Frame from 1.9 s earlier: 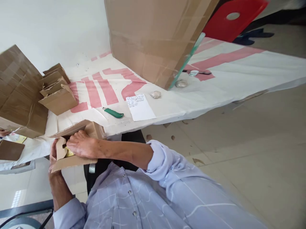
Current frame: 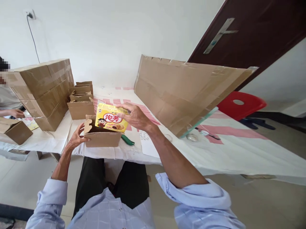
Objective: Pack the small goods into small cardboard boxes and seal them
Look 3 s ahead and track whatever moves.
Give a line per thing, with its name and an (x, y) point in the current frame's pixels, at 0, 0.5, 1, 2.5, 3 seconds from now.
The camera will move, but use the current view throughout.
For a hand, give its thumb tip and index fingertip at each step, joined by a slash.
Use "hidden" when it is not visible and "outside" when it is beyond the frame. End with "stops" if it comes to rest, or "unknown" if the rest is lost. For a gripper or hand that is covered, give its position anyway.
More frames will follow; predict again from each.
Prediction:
small cardboard box: (103, 135) (100, 143) (100, 143) (100, 143) (103, 130)
yellow snack box: (112, 118) (111, 129) (95, 119) (94, 89) (77, 99)
left hand: (90, 140)/(86, 122) (87, 135)/(84, 126) (83, 123)/(79, 116) (84, 102)/(82, 91) (73, 108)/(68, 100)
right hand: (116, 115)/(112, 109) (117, 122)/(114, 117) (112, 123)/(109, 108) (110, 94)/(108, 78) (109, 120)/(108, 115)

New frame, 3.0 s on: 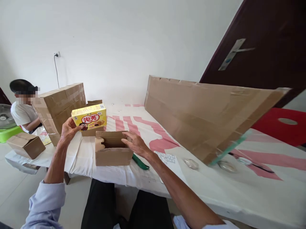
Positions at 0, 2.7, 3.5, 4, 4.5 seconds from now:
small cardboard box: (114, 149) (89, 130) (94, 117) (97, 115) (95, 121)
left hand: (85, 126)/(81, 119) (95, 136)/(92, 141) (101, 121)/(97, 125) (102, 120)/(99, 123) unknown
right hand: (120, 139)/(119, 134) (140, 170)/(139, 163) (141, 168)/(138, 161) (142, 165)/(137, 159) (140, 164)/(137, 156)

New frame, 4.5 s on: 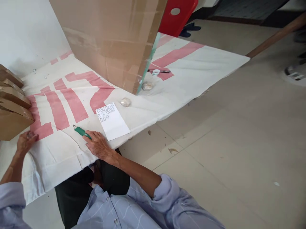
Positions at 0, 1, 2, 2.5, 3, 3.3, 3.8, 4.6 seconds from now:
right hand: (88, 143)/(82, 138) (98, 144)/(94, 140) (95, 147)/(95, 140) stops

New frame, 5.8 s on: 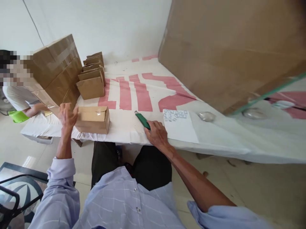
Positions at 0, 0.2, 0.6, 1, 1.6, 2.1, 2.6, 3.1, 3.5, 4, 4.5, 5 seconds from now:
green utility knife: (142, 120) (142, 120) (142, 120) (142, 120) (142, 120) (142, 120) (142, 120) (145, 122) (145, 108) (119, 118) (119, 119) (113, 119)
small cardboard box: (92, 120) (93, 119) (100, 120) (102, 122) (108, 124) (111, 125) (111, 127) (111, 127) stops
left hand: (79, 108)/(76, 106) (76, 111)/(77, 113) (85, 117)/(82, 114) (88, 123)/(83, 116) (95, 130)/(88, 120) (98, 137)/(92, 123) (100, 140)/(92, 125) (99, 140)/(92, 125) (99, 137)/(93, 124) stops
right hand: (146, 128)/(145, 123) (146, 128)/(145, 122) (147, 128)/(145, 122) (147, 128)/(146, 122) (134, 123)/(132, 117) (133, 124)/(132, 116) (140, 124)/(138, 118) (147, 128)/(145, 123) (148, 112)/(148, 114) (122, 120)/(121, 120) (119, 122)/(118, 122) (115, 120)/(115, 121)

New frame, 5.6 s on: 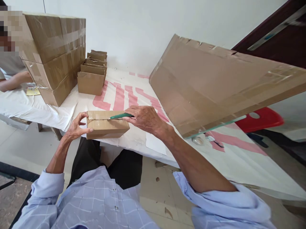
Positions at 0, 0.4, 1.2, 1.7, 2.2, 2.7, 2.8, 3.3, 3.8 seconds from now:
green utility knife: (120, 116) (131, 114) (128, 116) (129, 117) (129, 120) (136, 119) (140, 119) (143, 117) (131, 124)
left hand: (93, 130)/(88, 118) (92, 125)/(90, 116) (95, 124)/(92, 116) (97, 126)/(96, 114) (98, 126)/(95, 110) (98, 130)/(95, 113) (98, 132)/(94, 112) (98, 133)/(94, 115) (97, 127)/(93, 112)
right hand: (120, 118)/(123, 119) (130, 115)/(131, 119) (128, 117)/(126, 119) (129, 119)/(127, 120) (128, 122)/(126, 122) (135, 121)/(133, 122) (139, 121)/(137, 121) (142, 120)/(140, 118) (133, 129)/(133, 124)

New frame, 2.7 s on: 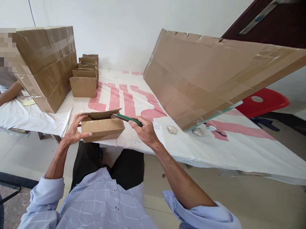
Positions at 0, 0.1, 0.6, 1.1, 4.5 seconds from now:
green utility knife: (128, 119) (131, 118) (135, 116) (128, 124) hidden
right hand: (128, 121)/(127, 122) (131, 120)/(131, 120) (135, 118)/(134, 117) (131, 128)/(130, 123) unknown

